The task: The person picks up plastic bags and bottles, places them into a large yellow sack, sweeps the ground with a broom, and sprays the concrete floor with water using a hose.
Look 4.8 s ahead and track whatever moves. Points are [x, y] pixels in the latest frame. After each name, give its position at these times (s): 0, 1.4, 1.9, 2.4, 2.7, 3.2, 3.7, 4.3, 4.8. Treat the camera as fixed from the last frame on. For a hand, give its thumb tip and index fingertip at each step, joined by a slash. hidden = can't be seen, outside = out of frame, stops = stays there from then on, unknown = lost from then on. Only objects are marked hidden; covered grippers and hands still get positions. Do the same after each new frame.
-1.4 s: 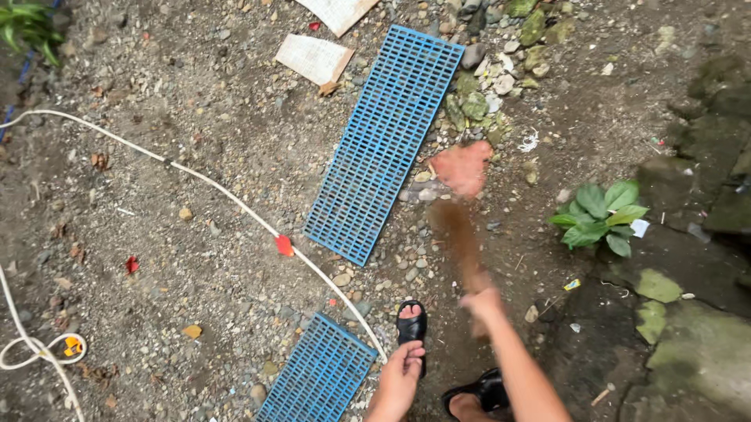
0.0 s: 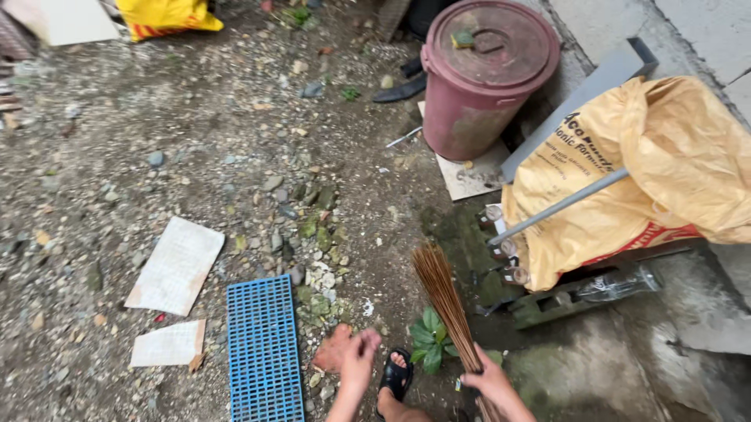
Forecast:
brown stick broom: [449, 314] [530, 112] [545, 113] [540, 87] [540, 87] hidden hidden hidden hidden
left hand: [373, 344]/[374, 331] [450, 167]/[454, 165] [446, 164]/[448, 162] [461, 142]/[463, 137] [443, 100]/[442, 95] [333, 108]/[326, 101] [251, 152]/[242, 148] [249, 219]/[236, 227] [319, 338]/[311, 353]
right hand: [460, 377]/[472, 337] [538, 146]/[534, 149] [553, 147]/[552, 149] [541, 119]/[543, 114] [478, 95]/[473, 84] [358, 97]/[346, 89] [269, 124]/[253, 122] [220, 171]/[203, 180] [245, 294]/[234, 315]

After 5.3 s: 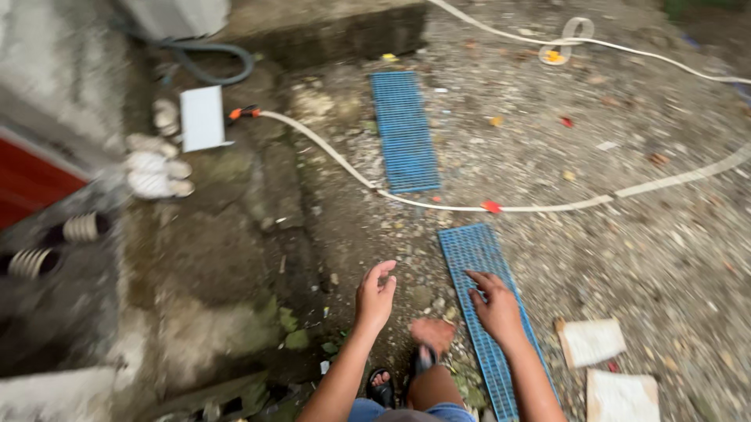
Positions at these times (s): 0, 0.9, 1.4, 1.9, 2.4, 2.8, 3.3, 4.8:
white hose with orange spray nozzle: [244, 113] [244, 113] [244, 113] [244, 113] [257, 128] [261, 118] [266, 68] [266, 91]
left hand: [393, 278]/[392, 263] [301, 144]/[305, 140] [260, 94]/[262, 95] [261, 119]/[260, 124] [276, 133]/[272, 136] [281, 109]/[279, 120] [296, 66]/[292, 68] [251, 105]/[249, 100]
right hand: [471, 290]/[467, 270] [329, 115]/[319, 109] [276, 86]/[267, 84] [281, 118]/[272, 110] [279, 129]/[278, 125] [293, 107]/[286, 108] [271, 57]/[267, 70] [275, 83]/[279, 82]

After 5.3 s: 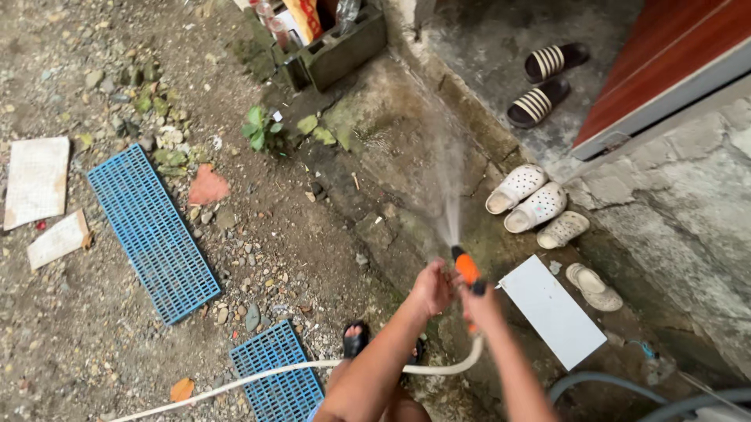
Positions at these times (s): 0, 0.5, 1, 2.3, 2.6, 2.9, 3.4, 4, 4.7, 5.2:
white hose with orange spray nozzle: [468, 271] [436, 166] [432, 179] [438, 204] [459, 209] [465, 247] [501, 308] [526, 298] [504, 259] [481, 229]
left hand: [443, 263]/[453, 265] [374, 346]/[363, 345] [394, 220]/[387, 217] [435, 215]/[427, 197] [441, 234]/[436, 215] [447, 224]/[455, 227] [499, 281]/[489, 294] [527, 289]/[528, 295] [475, 254]/[481, 256] [448, 235]/[451, 228]
right hand: [462, 286]/[468, 292] [425, 180]/[429, 180] [437, 193]/[446, 189] [438, 224]/[443, 214] [460, 231]/[463, 226] [467, 270]/[468, 267] [496, 321]/[504, 320] [520, 320]/[521, 322] [500, 282]/[501, 283] [479, 253]/[482, 252]

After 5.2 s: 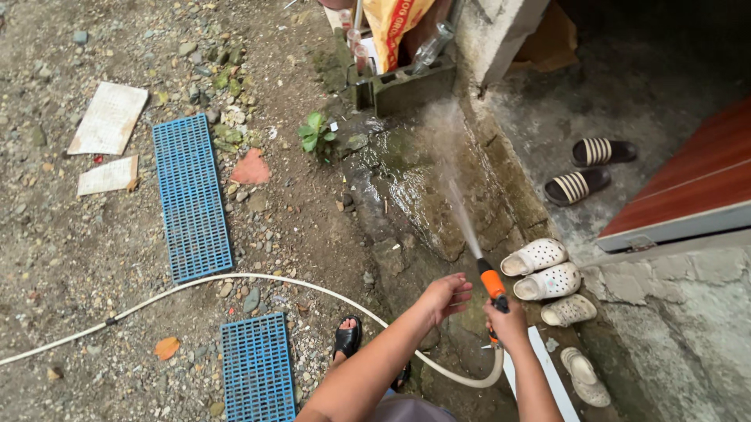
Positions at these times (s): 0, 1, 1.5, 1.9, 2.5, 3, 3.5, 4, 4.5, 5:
white hose with orange spray nozzle: [493, 285] [484, 277] [500, 339] [504, 335] [479, 305] [474, 288] [478, 279] [475, 300] [516, 359] [504, 372]
left hand: [461, 281]/[465, 275] [450, 268]/[455, 263] [457, 290]/[462, 285] [464, 304]/[470, 301] [452, 295]/[458, 291] [447, 292]/[453, 286] [445, 292]/[451, 285] [449, 295]/[455, 287] [457, 308]/[463, 302] [459, 316]/[465, 310]
right hand: [485, 306]/[488, 306] [474, 296]/[477, 296] [490, 360]/[491, 359] [492, 354]/[495, 354] [477, 327]/[481, 327] [469, 308]/[478, 305] [472, 299]/[479, 297] [473, 320]/[478, 318] [502, 373]/[504, 376] [492, 385]/[495, 387]

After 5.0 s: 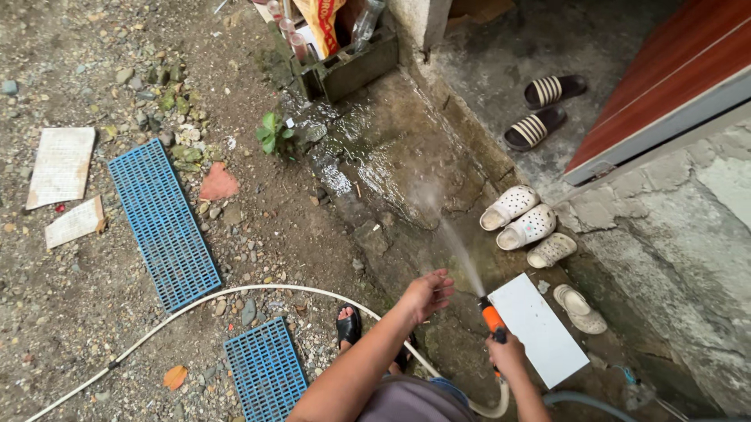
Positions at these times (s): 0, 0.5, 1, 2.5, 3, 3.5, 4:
white hose with orange spray nozzle: [494, 320] [499, 299] [493, 295] [461, 298] [445, 253] [459, 244] [485, 287]
left hand: [440, 278]/[446, 271] [435, 279]/[442, 272] [429, 276]/[436, 268] [429, 274]/[436, 269] [414, 272]/[421, 266] [409, 269]/[416, 263] [423, 274]/[429, 268]
right hand: [485, 335]/[488, 336] [493, 318]/[496, 320] [487, 313]/[491, 313] [458, 318]/[464, 312] [446, 271]/[451, 267] [456, 261]/[462, 260] [477, 303]/[480, 307]

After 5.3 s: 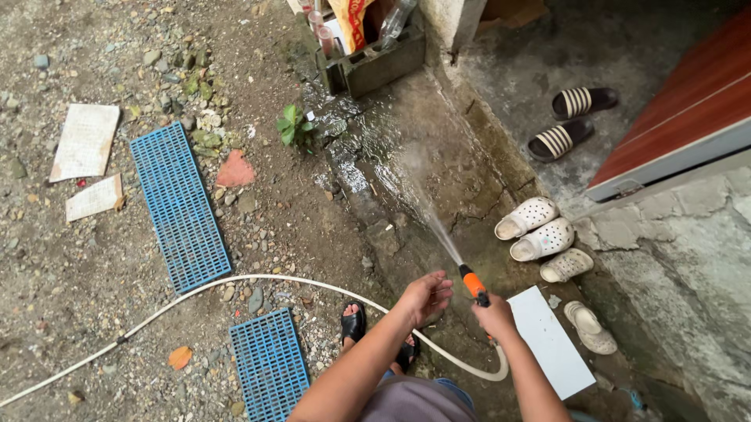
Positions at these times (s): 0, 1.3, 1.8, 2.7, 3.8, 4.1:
white hose with orange spray nozzle: [474, 285] [457, 247] [463, 242] [500, 272] [472, 251] [466, 251]
left hand: [437, 279]/[444, 273] [426, 267]/[433, 259] [418, 262]/[426, 255] [437, 271]/[444, 264] [432, 271]/[439, 265] [430, 272]/[437, 265]
right hand: [473, 305]/[477, 305] [456, 269]/[461, 265] [460, 261]/[464, 262] [492, 293]/[494, 294] [470, 270]/[474, 272] [466, 272]/[471, 274]

